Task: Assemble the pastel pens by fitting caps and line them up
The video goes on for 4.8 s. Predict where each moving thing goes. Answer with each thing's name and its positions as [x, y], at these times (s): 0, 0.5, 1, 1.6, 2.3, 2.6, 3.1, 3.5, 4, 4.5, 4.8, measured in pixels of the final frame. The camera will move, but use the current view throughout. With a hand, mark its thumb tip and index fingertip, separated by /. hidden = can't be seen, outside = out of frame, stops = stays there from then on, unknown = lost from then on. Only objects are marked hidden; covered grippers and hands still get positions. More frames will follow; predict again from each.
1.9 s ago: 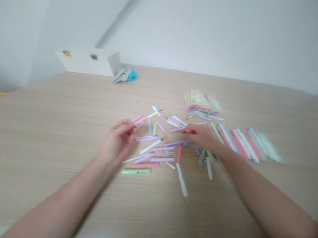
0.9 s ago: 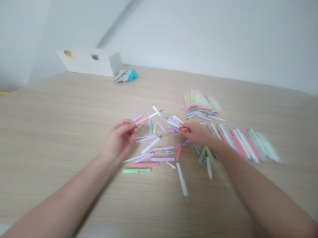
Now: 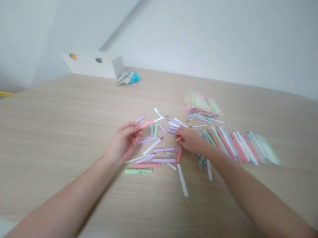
pink pen with white refill: [148, 124] [161, 139] [164, 145] stops
pink pen barrel: [179, 139] [204, 143] [210, 153] [207, 155] [207, 157] [208, 157] [214, 156] [211, 158] [214, 157] [211, 158] [211, 158]
left hand: [142, 128]/[140, 127] [155, 140]/[153, 139] [158, 144]/[155, 142] [159, 145]/[156, 143] [159, 147]/[156, 144] [160, 147]/[160, 143] [158, 145]/[159, 141] stops
right hand: [179, 139]/[177, 140] [193, 142]/[188, 140] [196, 148]/[193, 146] [195, 151]/[190, 148] [194, 152]/[189, 150] [195, 152]/[190, 148] [201, 151]/[197, 147] [198, 152]/[194, 148] stops

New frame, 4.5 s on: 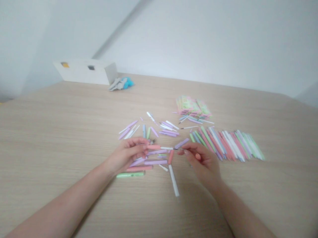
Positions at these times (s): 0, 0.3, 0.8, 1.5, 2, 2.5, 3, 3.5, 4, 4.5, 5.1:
pink pen barrel: [198, 157] [198, 157] [197, 157] [192, 158] [194, 156] [198, 147] [196, 144] [193, 147] [184, 151] [178, 153] [182, 152]
left hand: [148, 147]/[149, 144] [147, 147]/[149, 143] [148, 147]/[149, 144] [151, 151]/[152, 147] [152, 153]/[153, 150] [150, 151]/[152, 147] [150, 150]/[152, 147] [149, 149]/[151, 146] [150, 151]/[152, 147] [154, 155]/[155, 152] [154, 154]/[154, 150]
right hand: [185, 152]/[182, 149] [185, 152]/[181, 149] [184, 152]/[181, 150] [180, 153]/[177, 151] [179, 152]/[175, 151] [191, 149]/[188, 149] [196, 144]/[194, 147] [191, 148]/[189, 146] [181, 153]/[180, 150] [175, 156]/[174, 152] [179, 154]/[178, 151]

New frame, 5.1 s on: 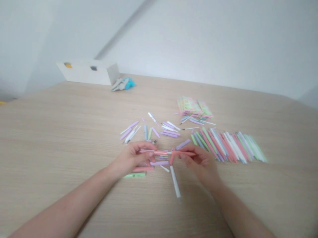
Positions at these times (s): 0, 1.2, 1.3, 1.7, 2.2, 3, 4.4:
pink pen barrel: [183, 153] [186, 152] [184, 153] [179, 157] [174, 158] [176, 154] [176, 155]
right hand: [181, 155]/[179, 152] [183, 153]/[182, 151] [181, 155]/[181, 152] [175, 160]/[175, 156] [176, 155]/[176, 165] [178, 155]/[177, 157] [179, 153]/[176, 161]

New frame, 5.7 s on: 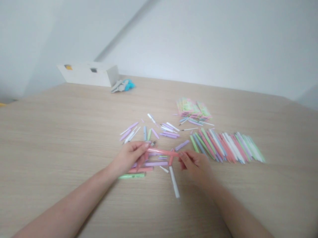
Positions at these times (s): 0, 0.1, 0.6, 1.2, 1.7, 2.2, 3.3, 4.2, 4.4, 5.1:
pink pen with white refill: [162, 152] [163, 152] [163, 150] [164, 152] [165, 155] [188, 139] [202, 146] [202, 146] [202, 146] hidden
pink pen barrel: [176, 155] [177, 155] [177, 152] [178, 156] [176, 160] [195, 148] hidden hidden hidden hidden
white pen cap: hidden hidden hidden hidden hidden [201, 173] [200, 175] [173, 161] [170, 157] [170, 157]
green pen cap: hidden hidden hidden hidden hidden [193, 161] [193, 159] [171, 153] [166, 149] [166, 149]
pink pen cap: [171, 160] [171, 160] [171, 160] [171, 160] [171, 160] [171, 160] [171, 160] [168, 155] [165, 153] [165, 153]
left hand: [150, 145]/[150, 156] [151, 146]/[152, 152] [150, 145]/[152, 148] [151, 146]/[152, 147] [151, 147]/[152, 146] [150, 148]/[153, 141] [150, 147]/[152, 146] [149, 144]/[149, 143] [152, 150]/[153, 150] [156, 168]/[160, 172]
right hand: [180, 152]/[181, 166] [180, 152]/[182, 167] [178, 156]/[176, 155] [177, 158]/[174, 158] [173, 161]/[171, 159] [193, 147]/[193, 150] [197, 158]/[198, 160] [179, 159]/[174, 153] [177, 161]/[171, 153] [182, 157]/[176, 146]

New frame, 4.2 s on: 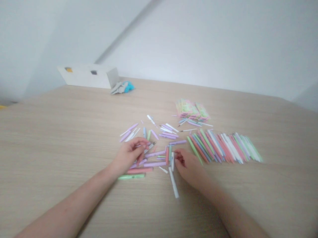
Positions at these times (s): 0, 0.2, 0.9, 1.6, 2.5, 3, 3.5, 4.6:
green pen cap: [170, 154] [166, 150] stops
left hand: [148, 145]/[148, 144] [151, 151]/[152, 151] [155, 168]/[159, 173] [147, 153]/[150, 157] [143, 145]/[145, 148] [145, 148]/[146, 150] [144, 146]/[145, 149] [149, 170]/[146, 172]
right hand: [178, 160]/[173, 154] [177, 162]/[171, 154] [181, 157]/[175, 147] [178, 174]/[177, 172] [176, 171]/[176, 173] [175, 157]/[174, 158] [168, 157]/[162, 157] [166, 154]/[160, 154]

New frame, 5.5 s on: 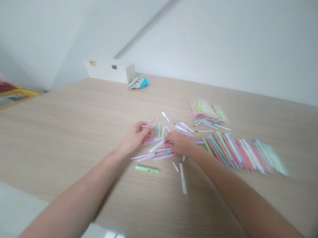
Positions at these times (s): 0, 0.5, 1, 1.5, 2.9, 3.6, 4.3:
pink pen barrel: [147, 138] [146, 125] hidden hidden hidden [145, 137] [153, 144]
purple pen barrel: [164, 150] [164, 150] [164, 150] [166, 146] [174, 138] stops
left hand: [153, 126]/[151, 128] [151, 127]/[149, 125] [156, 147]/[155, 146] [156, 141]/[153, 145] [152, 142]/[150, 141] [146, 140]/[143, 144] [151, 147]/[151, 151]
right hand: [167, 144]/[165, 145] [171, 139]/[170, 141] [176, 144]/[171, 143] [171, 146]/[171, 148] [185, 138]/[180, 143] [183, 147]/[177, 153] [184, 154]/[178, 157]

